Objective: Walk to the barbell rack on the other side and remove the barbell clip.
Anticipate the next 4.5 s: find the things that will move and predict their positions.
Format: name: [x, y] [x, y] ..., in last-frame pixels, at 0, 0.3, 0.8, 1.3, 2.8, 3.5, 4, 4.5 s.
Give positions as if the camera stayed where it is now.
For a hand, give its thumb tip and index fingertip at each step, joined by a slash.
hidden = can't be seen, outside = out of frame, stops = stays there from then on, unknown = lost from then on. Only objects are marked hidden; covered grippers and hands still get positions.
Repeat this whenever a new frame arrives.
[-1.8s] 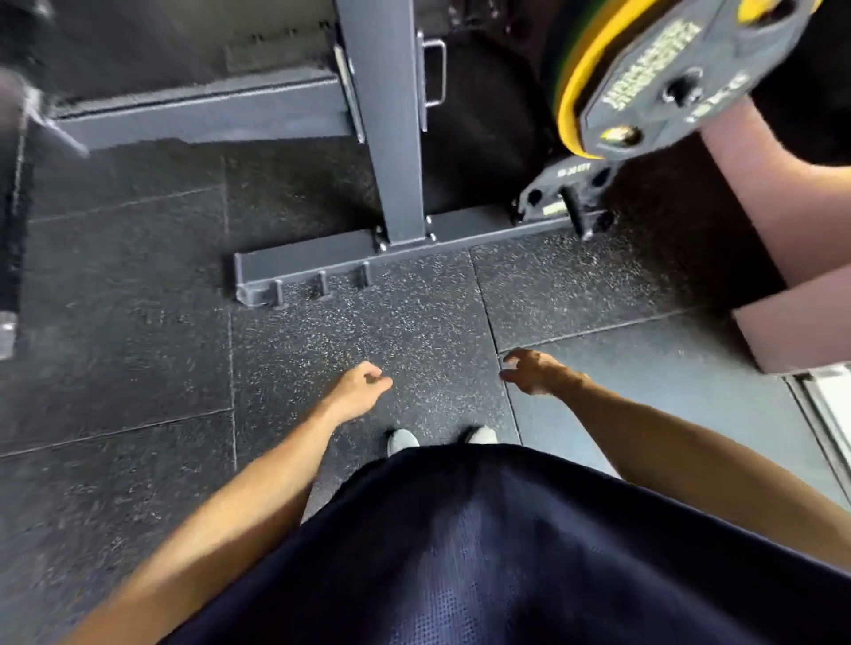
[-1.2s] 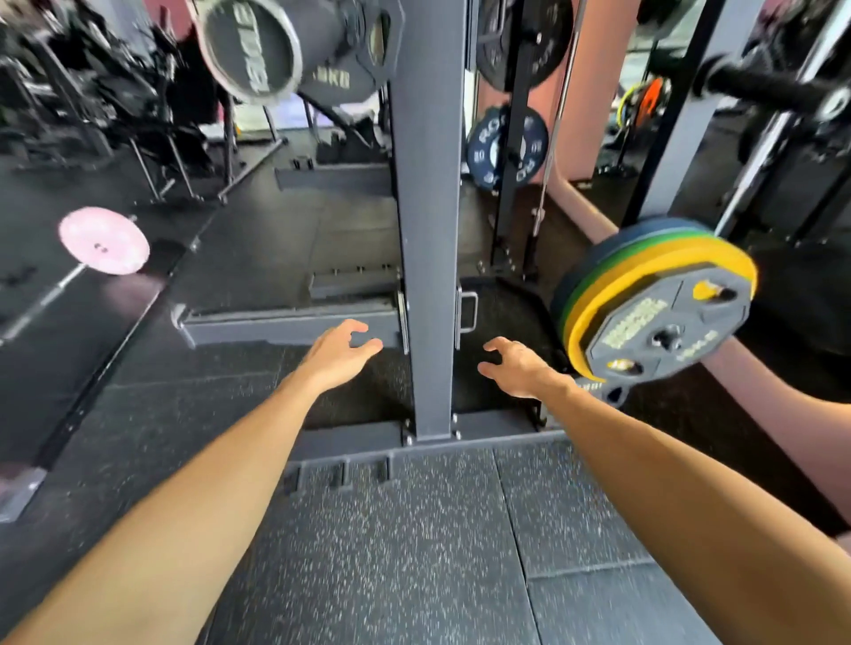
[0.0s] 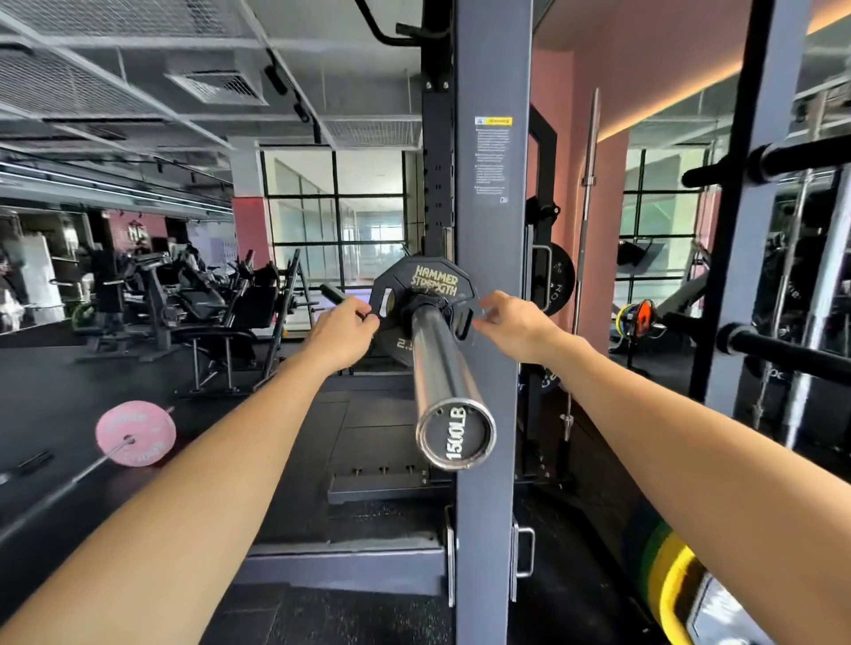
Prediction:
black barbell collar clip: [425, 313] [425, 313] [425, 313] [429, 311] [428, 310] [430, 323] [447, 380] [478, 426]
left hand: [373, 315]/[371, 310] [387, 309]/[391, 319] [398, 297]/[400, 317] [409, 291]/[408, 306] [418, 302]/[413, 312] [416, 323]/[409, 323] [418, 366]/[422, 369] [461, 402]/[508, 455]
right hand: [473, 316]/[479, 304] [457, 312]/[456, 305] [466, 327]/[447, 322] [457, 308]/[458, 331] [453, 291]/[454, 308] [462, 301]/[468, 329] [495, 332]/[508, 393] [564, 391]/[577, 454]

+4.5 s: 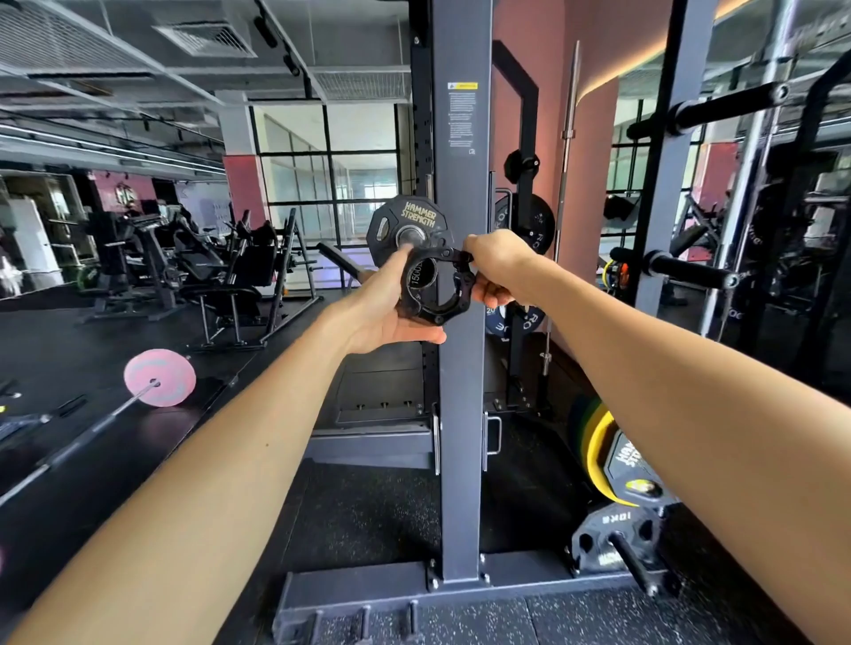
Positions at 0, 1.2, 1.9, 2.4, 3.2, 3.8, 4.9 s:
black barbell collar clip: [436, 283] [733, 261] [469, 341] [286, 366] [268, 385] [296, 425] [297, 430]
left hand: [418, 247]/[445, 282] [772, 292]/[729, 256] [488, 371]/[457, 323] [288, 398]/[266, 351] [267, 399]/[256, 375] [294, 432]/[287, 414] [252, 385]/[245, 367]
right hand: [471, 246]/[474, 273] [786, 228]/[769, 264] [486, 318]/[489, 336] [305, 343]/[309, 367] [281, 370]/[284, 376] [309, 416]/[313, 421] [274, 377]/[287, 357]

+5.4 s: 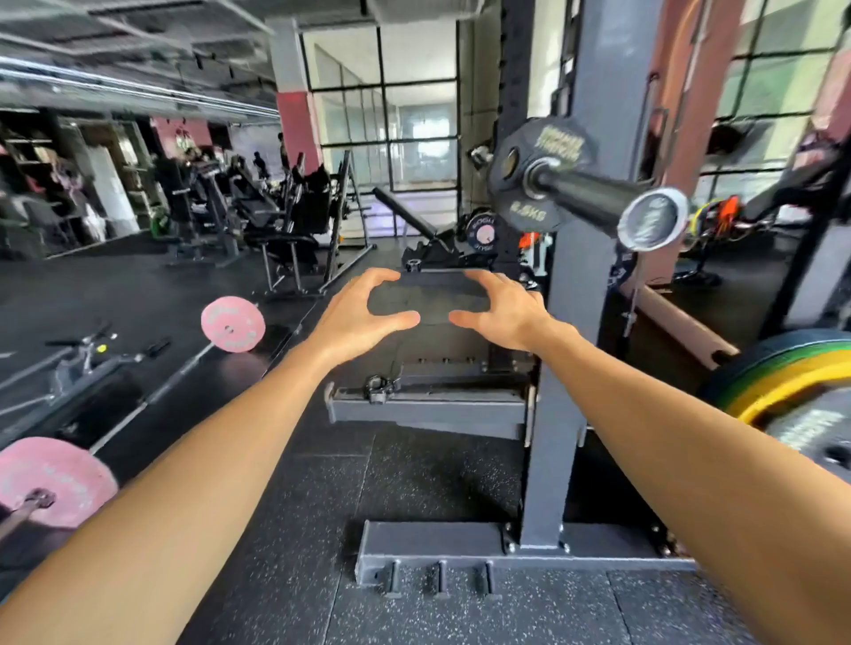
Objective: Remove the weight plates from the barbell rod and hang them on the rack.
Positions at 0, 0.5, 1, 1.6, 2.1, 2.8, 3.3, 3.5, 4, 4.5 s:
black 2.5 kg Hammer Strength plate: [541, 176] [541, 176] [541, 176] [550, 173] [579, 179] [662, 224] outside outside outside outside
left hand: [419, 311]/[403, 273] [556, 234]/[548, 191] [529, 191]/[511, 164] [525, 143]/[514, 129] [536, 142]/[524, 122] [578, 184]/[560, 167] [783, 134]/[755, 117] outside outside outside
right hand: [450, 310]/[467, 266] [635, 256]/[646, 213] [623, 190]/[637, 173] [599, 178]/[604, 166] [642, 189]/[641, 174] [804, 206]/[778, 183] outside outside outside outside

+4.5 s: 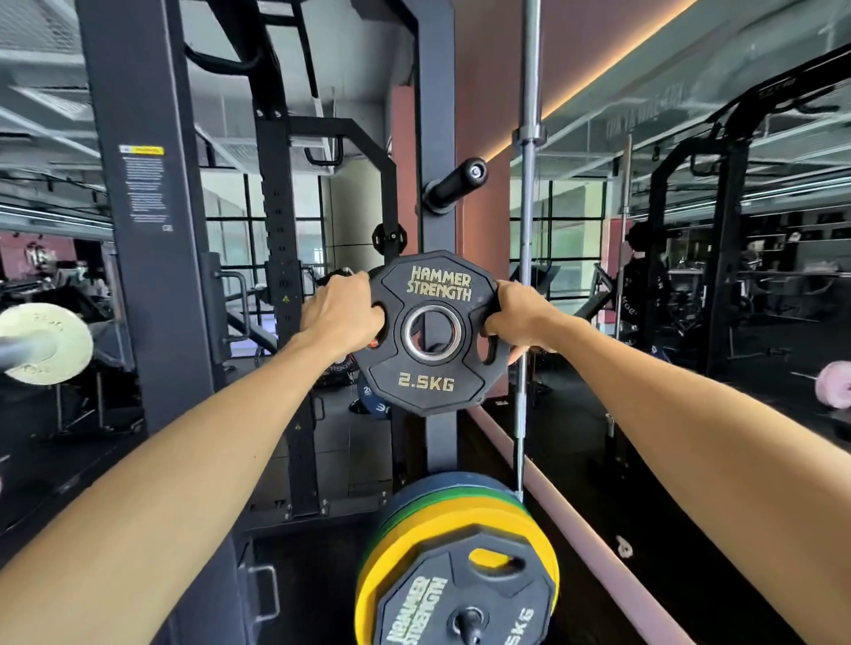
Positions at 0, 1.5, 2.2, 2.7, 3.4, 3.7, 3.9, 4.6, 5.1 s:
black 2.5 kg Hammer Strength plate: [432, 332] [456, 189] [444, 197] stops
left hand: [370, 308]/[368, 300] [416, 163]/[410, 154] [409, 175]/[404, 163] [409, 252]/[393, 247] [323, 301]/[283, 277] [181, 305]/[132, 273] [8, 315]/outside outside outside
right hand: [495, 325]/[489, 312] [492, 188]/[489, 178] [474, 190]/[477, 186] [477, 241]/[487, 229] [386, 292]/[386, 267] [267, 300]/[276, 269] [137, 304]/[162, 266] outside [10, 333]/[62, 308]

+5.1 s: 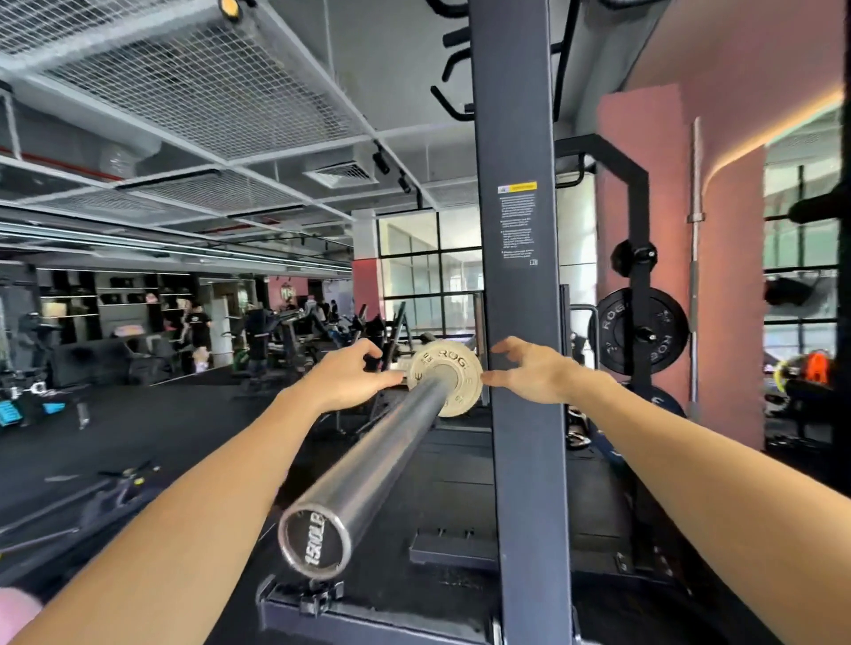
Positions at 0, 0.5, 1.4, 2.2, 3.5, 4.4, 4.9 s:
small cream Rogue plate: [444, 378] [448, 373] [436, 398] [373, 474] outside outside outside
left hand: [402, 370]/[383, 352] [413, 374]/[412, 361] [394, 391]/[398, 387] [318, 453]/[325, 444] [804, 406]/[801, 409] outside outside
right hand: [479, 372]/[492, 347] [463, 370]/[477, 354] [444, 387]/[460, 391] [384, 468]/[415, 473] outside outside outside

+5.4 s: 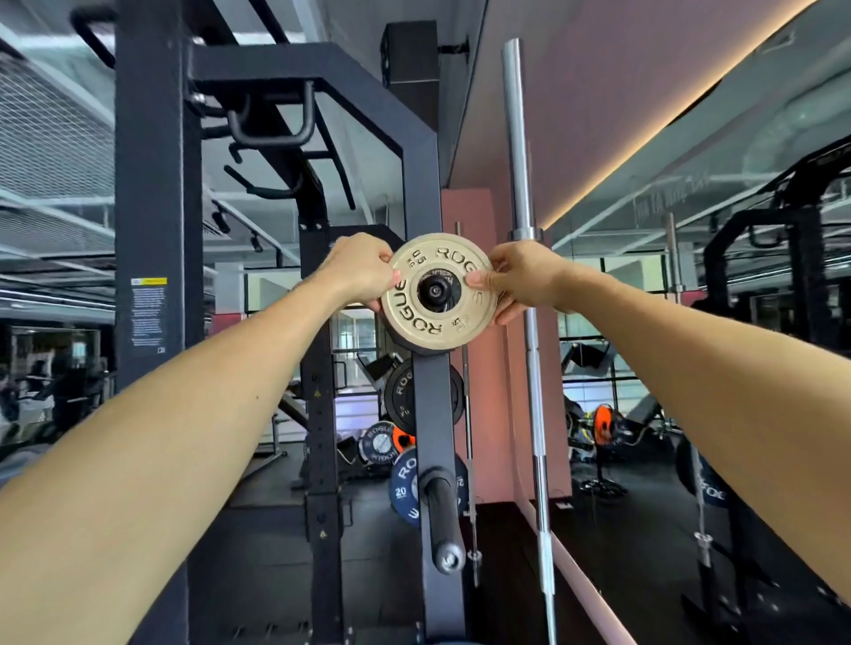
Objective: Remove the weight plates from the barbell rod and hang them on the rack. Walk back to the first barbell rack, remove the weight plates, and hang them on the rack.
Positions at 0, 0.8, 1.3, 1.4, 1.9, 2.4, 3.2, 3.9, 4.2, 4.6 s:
left hand: [393, 270]/[396, 279] [396, 290]/[401, 296] [399, 292]/[391, 301] [398, 294]/[388, 302] [399, 332]/[388, 329] [357, 481]/[339, 460] unknown
right hand: [468, 279]/[474, 280] [449, 291]/[465, 297] [447, 299]/[464, 308] [448, 299]/[467, 311] [440, 324]/[460, 323] [392, 471]/[402, 453] unknown

